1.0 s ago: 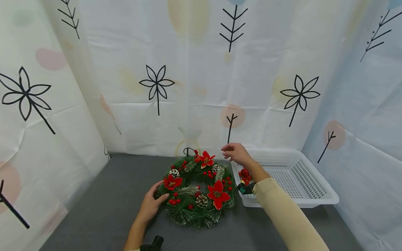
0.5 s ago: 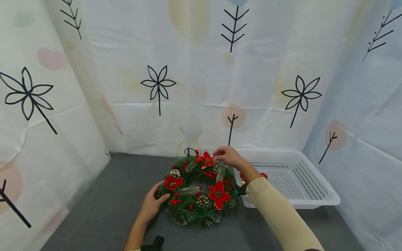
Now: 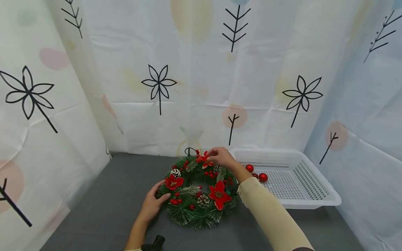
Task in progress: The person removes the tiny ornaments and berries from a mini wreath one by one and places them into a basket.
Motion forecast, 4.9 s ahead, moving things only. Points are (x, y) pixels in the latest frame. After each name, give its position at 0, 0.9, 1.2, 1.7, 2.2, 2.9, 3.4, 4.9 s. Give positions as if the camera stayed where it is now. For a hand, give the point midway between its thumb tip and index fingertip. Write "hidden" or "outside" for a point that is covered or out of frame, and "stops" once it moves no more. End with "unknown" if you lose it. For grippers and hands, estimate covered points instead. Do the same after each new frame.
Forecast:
small red ornament: hidden hidden (201, 157) (202, 158) (202, 158) (202, 158) (200, 158) (225, 156)
right hand: (206, 158) (200, 158) (199, 160) (197, 161) (197, 162) (198, 161) (197, 160) (224, 159)

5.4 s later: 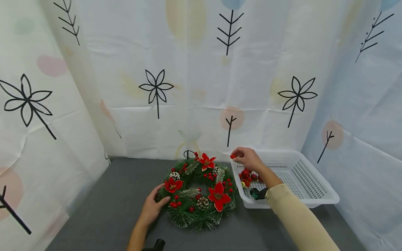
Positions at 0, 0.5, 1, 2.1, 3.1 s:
small red ornament: (233, 156) (241, 159) (246, 170) (251, 181) (252, 184)
right hand: (232, 158) (241, 161) (247, 173) (252, 181) (252, 171)

